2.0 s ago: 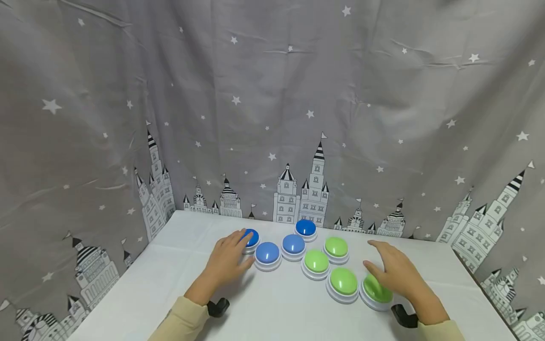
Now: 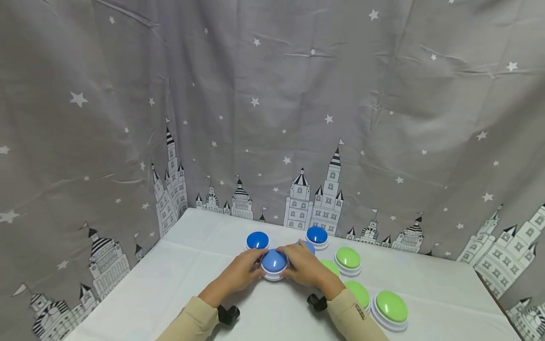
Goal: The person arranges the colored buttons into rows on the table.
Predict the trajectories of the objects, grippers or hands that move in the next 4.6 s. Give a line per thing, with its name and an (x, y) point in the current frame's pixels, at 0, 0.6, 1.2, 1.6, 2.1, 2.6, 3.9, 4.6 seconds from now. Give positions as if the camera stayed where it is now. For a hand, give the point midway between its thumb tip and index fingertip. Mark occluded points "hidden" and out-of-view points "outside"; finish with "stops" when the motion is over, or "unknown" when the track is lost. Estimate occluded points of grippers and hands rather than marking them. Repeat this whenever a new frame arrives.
light blue button: (273, 263) (262, 289) (245, 330) outside outside outside stops
left hand: (257, 259) (243, 286) (225, 328) outside outside outside (237, 247) (244, 243)
right hand: (267, 261) (255, 286) (236, 329) outside outside outside (252, 250) (254, 250)

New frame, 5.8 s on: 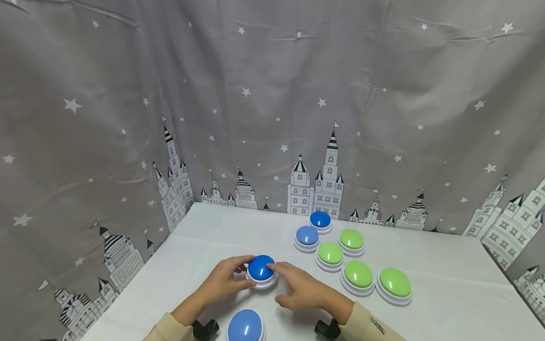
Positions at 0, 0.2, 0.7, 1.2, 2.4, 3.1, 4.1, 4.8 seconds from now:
dark blue button: (261, 270) (260, 279) (259, 286) (257, 285) (262, 284) stops
light blue button: (307, 238) (307, 238) (307, 238) (307, 238) (307, 238) (306, 238) (298, 253) (293, 301)
left hand: (247, 268) (244, 278) (246, 288) (245, 289) (278, 236) (295, 237) (286, 251) (280, 298)
right hand: (261, 279) (260, 290) (260, 303) (259, 305) (301, 242) (301, 240) (295, 261) (293, 316)

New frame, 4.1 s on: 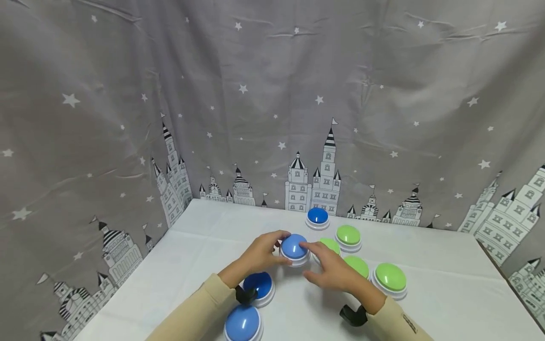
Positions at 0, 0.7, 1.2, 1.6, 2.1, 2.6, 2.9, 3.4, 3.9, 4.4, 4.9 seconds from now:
light blue button: (295, 249) (290, 296) (286, 323) (283, 332) stops
green button: (329, 248) (329, 248) (329, 248) (329, 248) (329, 248) (329, 248) (329, 248) (329, 248) (326, 249) (325, 248) (315, 255)
left hand: (283, 247) (277, 293) (273, 323) (270, 328) (269, 330) (272, 323) (287, 290) (305, 251) (313, 249) (313, 248) (302, 255)
right hand: (291, 257) (289, 310) outside outside outside (290, 340) (303, 295) (322, 255) (325, 251) (321, 250) (312, 260)

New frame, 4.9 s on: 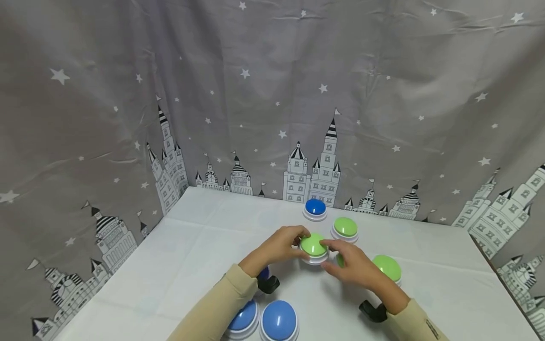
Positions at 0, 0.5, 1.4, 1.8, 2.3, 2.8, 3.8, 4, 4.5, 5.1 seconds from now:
green button: (313, 248) (300, 265) (287, 281) stops
left hand: (300, 247) (286, 263) (273, 280) (271, 280) (270, 280) (279, 263) (298, 216) (298, 212) (301, 208) (302, 209)
right hand: (310, 252) (297, 270) (285, 288) (283, 289) (284, 290) (296, 268) (309, 211) stops

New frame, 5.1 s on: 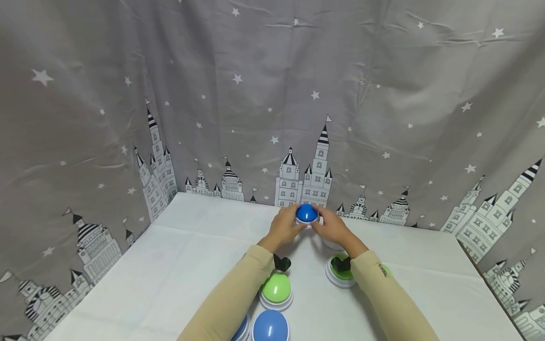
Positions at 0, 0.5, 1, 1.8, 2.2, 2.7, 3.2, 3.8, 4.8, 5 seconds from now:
dark blue button: (307, 215) (307, 231) (313, 250) (315, 299) (317, 324) (316, 337) stops
left hand: (294, 214) (293, 230) (298, 247) (301, 296) (305, 322) (302, 336) (301, 339) (300, 337) (323, 253) (325, 251)
right hand: (302, 214) (302, 231) (308, 253) (313, 303) (317, 331) outside outside (320, 330) (343, 263) (344, 258)

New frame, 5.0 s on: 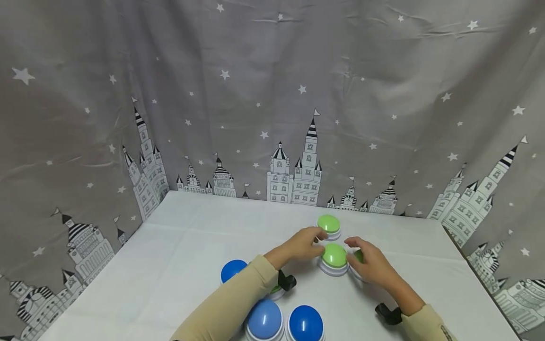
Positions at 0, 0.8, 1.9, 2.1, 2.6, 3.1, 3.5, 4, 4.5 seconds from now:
green button: (334, 259) (330, 261) (308, 279) (306, 282) stops
left hand: (316, 243) (317, 260) (295, 276) (293, 278) (292, 281) (292, 282) (294, 277) (302, 236) (311, 224)
right hand: (334, 248) (326, 258) (307, 276) (306, 279) (306, 282) (307, 282) (309, 281) (323, 248) (325, 230)

